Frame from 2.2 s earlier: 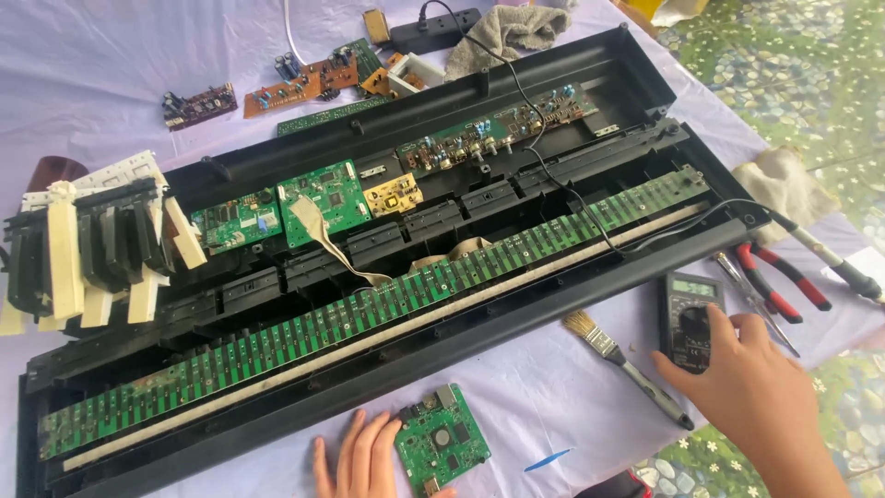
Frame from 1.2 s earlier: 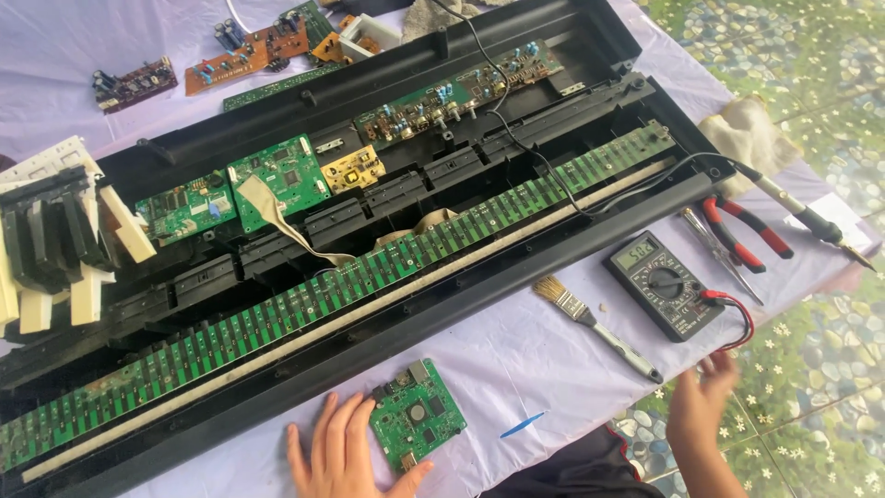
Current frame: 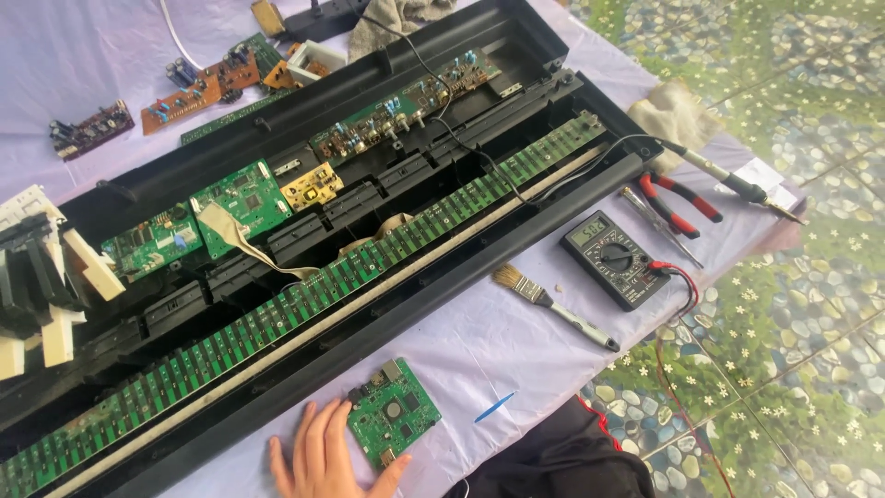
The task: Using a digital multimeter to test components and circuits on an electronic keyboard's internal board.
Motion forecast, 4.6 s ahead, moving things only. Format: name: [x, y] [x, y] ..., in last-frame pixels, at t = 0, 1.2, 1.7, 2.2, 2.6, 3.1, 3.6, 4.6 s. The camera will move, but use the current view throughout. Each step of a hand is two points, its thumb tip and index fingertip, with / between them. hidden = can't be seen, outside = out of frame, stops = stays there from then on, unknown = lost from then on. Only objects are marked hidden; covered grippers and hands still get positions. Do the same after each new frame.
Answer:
red test probe: hidden [536, 475] [516, 468] [465, 420] [426, 403] [408, 372] [402, 364] [400, 357]
black test probe: hidden [513, 433] [506, 431] [455, 415] [418, 390] [405, 356] [400, 350] [402, 346]
left hand: [408, 454]/[345, 406] [518, 466]/[544, 434] [510, 459]/[534, 435] [459, 447]/[470, 416] [461, 431]/[407, 380] [501, 435]/[395, 350] [505, 431]/[389, 353] [500, 439]/[394, 352]

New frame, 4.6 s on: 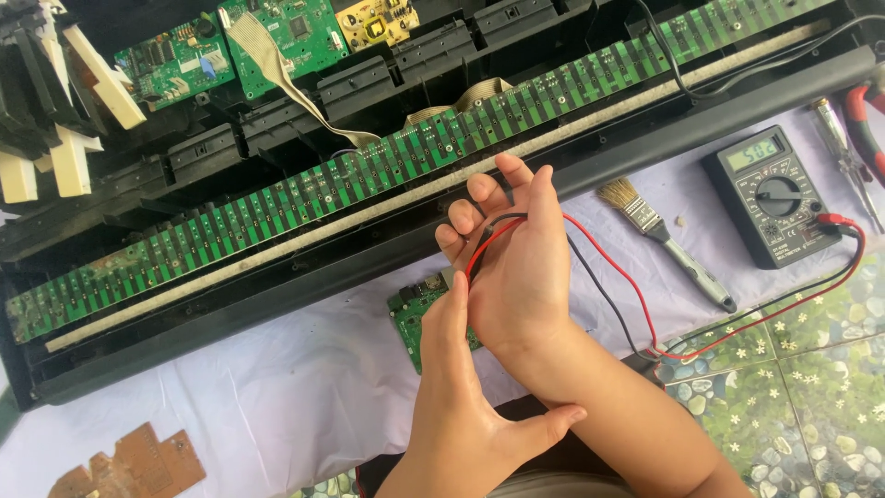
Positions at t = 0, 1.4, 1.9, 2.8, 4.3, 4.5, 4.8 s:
red test probe: [467, 281] [455, 300] [455, 298] [460, 298] [487, 317] [474, 330] [454, 354]
black test probe: [472, 267] [451, 282] [452, 278] [454, 282] [495, 307] [488, 321] [504, 388]
left hand: [577, 406]/[463, 277] [577, 384]/[573, 372] [580, 378]/[573, 366] [581, 378]/[573, 368] [485, 318]/[476, 291] [471, 332]/[471, 300] [490, 353]/[493, 349]
right hand: [547, 166]/[505, 157] [568, 163]/[534, 149] [567, 165]/[537, 154] [561, 171]/[537, 167] [553, 288]/[522, 240] [487, 433]/[496, 309] [641, 408]/[642, 399]

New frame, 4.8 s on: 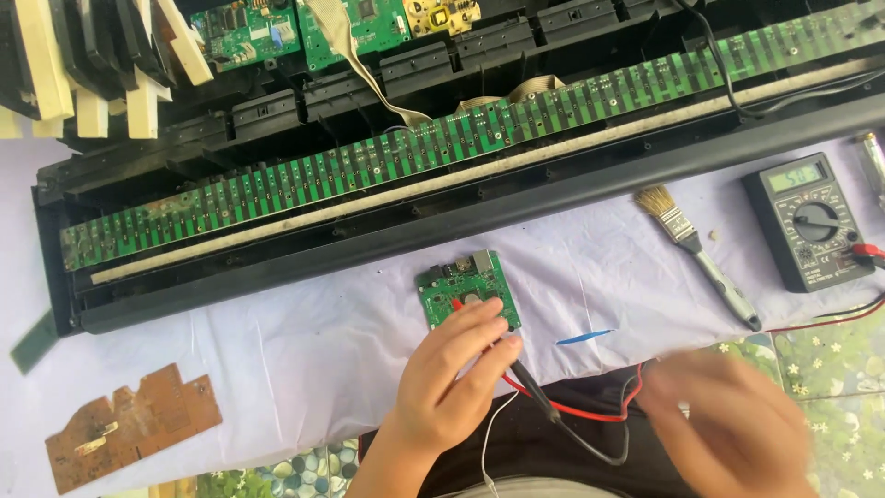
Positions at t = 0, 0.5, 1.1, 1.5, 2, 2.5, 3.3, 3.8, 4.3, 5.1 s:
red test probe: [477, 339] [466, 333] [509, 304] [501, 309] [492, 305] [492, 307] [499, 314] [502, 315] [489, 310] [487, 309]
black test probe: [523, 376] [534, 323] [536, 331] [519, 314] [507, 306] [506, 308] [514, 316] [517, 318] [503, 309] [504, 310]
left hand: [511, 342]/[516, 338] [495, 358]/[501, 349] [536, 343]/[543, 343] [540, 342]/[544, 338] [525, 326]/[532, 319] [527, 329]/[533, 324] [533, 332]/[539, 328] [535, 336]/[542, 329] [525, 328]/[532, 322] [520, 325]/[523, 319]
right hand: [652, 413]/[655, 403] [550, 375]/[543, 348] [540, 347]/[512, 304] [567, 376]/[534, 319] [557, 438]/[542, 427] outside outside/[466, 479] [509, 477]/[509, 425] [613, 464]/[650, 406] [590, 470]/[580, 429]

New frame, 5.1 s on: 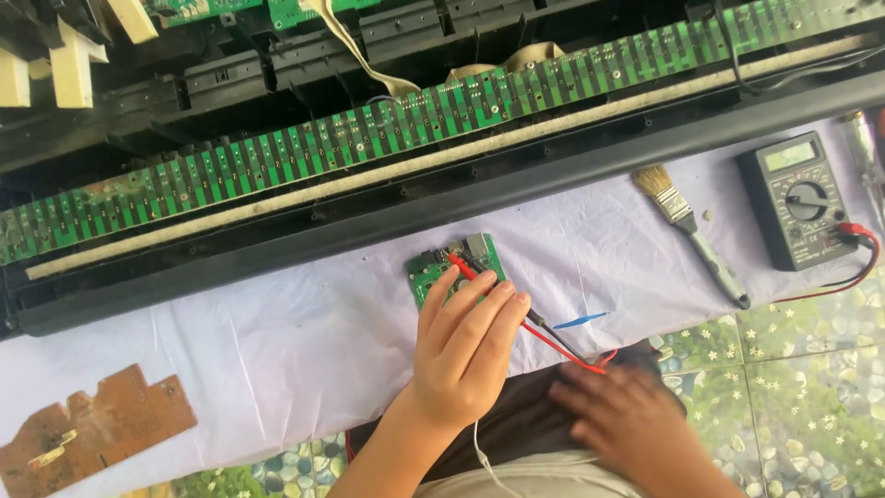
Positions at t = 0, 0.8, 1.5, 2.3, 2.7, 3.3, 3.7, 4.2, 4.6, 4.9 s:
red test probe: [484, 288] [482, 290] [481, 286] [483, 286] [488, 317] [385, 302] [368, 312] [375, 301] [376, 290] [383, 284]
black test probe: [502, 288] [499, 287] [498, 284] [500, 283] [525, 319] [429, 227] [448, 223] [444, 231] [455, 221] [476, 223]
left hand: [519, 303]/[524, 297] [515, 298]/[520, 293] [516, 300]/[520, 294] [515, 300]/[522, 293] [505, 320]/[509, 316] [356, 329]/[367, 320] [346, 336]/[352, 320] [367, 323]/[365, 303] [374, 312]/[376, 296] [384, 311]/[382, 294]
right hand: [580, 434]/[570, 396] [611, 428]/[620, 381] [651, 445]/[627, 397] [635, 397]/[639, 388] [549, 337]/[539, 326] [455, 218]/[427, 205] [460, 224]/[440, 223] [458, 225]/[437, 231] [467, 216]/[443, 221] [488, 210]/[448, 223]

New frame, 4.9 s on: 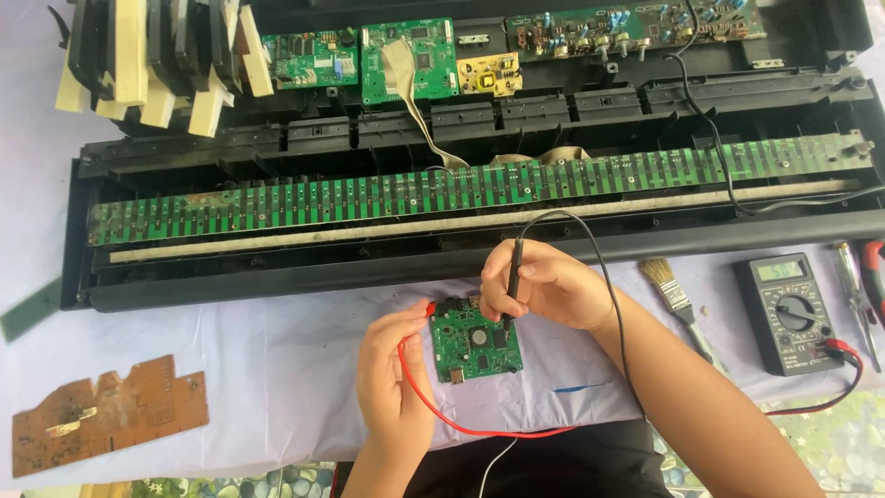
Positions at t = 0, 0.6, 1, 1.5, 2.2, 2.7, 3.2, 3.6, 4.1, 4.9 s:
red test probe: [423, 315] [423, 311] [422, 310] [426, 312] [421, 318] [436, 316] [435, 318] [440, 333] stops
black test probe: [513, 279] [549, 287] [547, 281] [534, 286] [513, 274] [491, 296] stops
left hand: [418, 339]/[422, 324] [413, 337]/[418, 320] [415, 336]/[418, 319] [420, 339]/[421, 324] [405, 344]/[404, 330] [436, 338]/[441, 322] [441, 340]/[442, 327] [444, 349]/[455, 330] [444, 346]/[450, 327] [441, 351]/[448, 327]
right hand: [525, 271]/[491, 275] [532, 269]/[512, 316] [523, 302]/[523, 339] [523, 301]/[509, 292] [499, 287]/[499, 246] [479, 307]/[472, 273] [476, 308]/[474, 281] [481, 306]/[474, 277] [478, 306]/[470, 279] [476, 304]/[468, 281]

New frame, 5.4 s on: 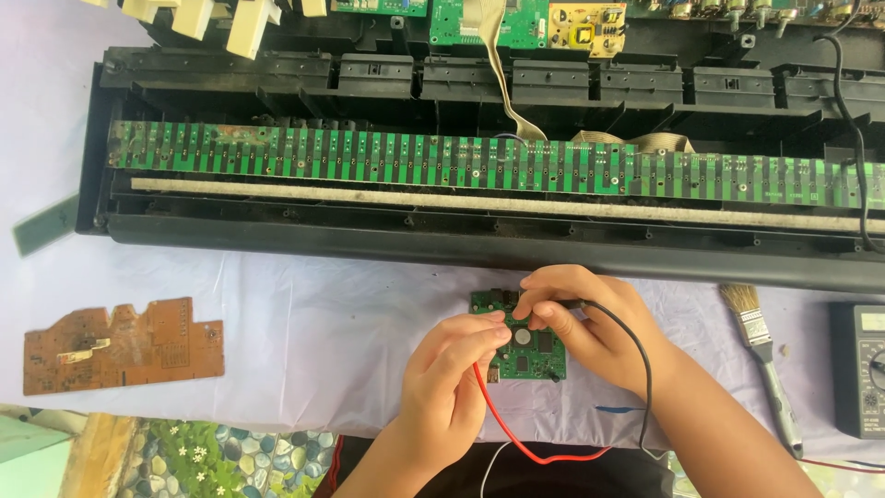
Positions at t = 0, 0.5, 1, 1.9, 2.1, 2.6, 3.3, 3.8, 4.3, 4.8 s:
red test probe: [488, 340] [487, 340] [485, 340] [487, 340] [488, 341] [490, 346] [490, 346] [514, 353] [509, 351] [508, 331]
black test probe: [555, 308] [555, 308] [557, 306] [557, 309] [567, 302] [584, 306] [590, 310] [584, 308] [562, 345] [590, 317]
left hand: [489, 356]/[506, 332] [486, 357]/[506, 332] [488, 354]/[504, 332] [487, 359]/[508, 334] [484, 360]/[509, 335] [488, 366]/[512, 345] [486, 366]/[511, 345] [510, 374]/[538, 358] [507, 373]/[531, 354] [496, 355]/[517, 334]
right hand: [537, 313]/[528, 282] [538, 312]/[530, 283] [540, 310]/[533, 287] [538, 319]/[530, 296] [544, 310]/[536, 289] [563, 296]/[553, 283] [571, 295]/[561, 289] [562, 293]/[554, 290] [528, 347]/[528, 326] [569, 304]/[556, 301]

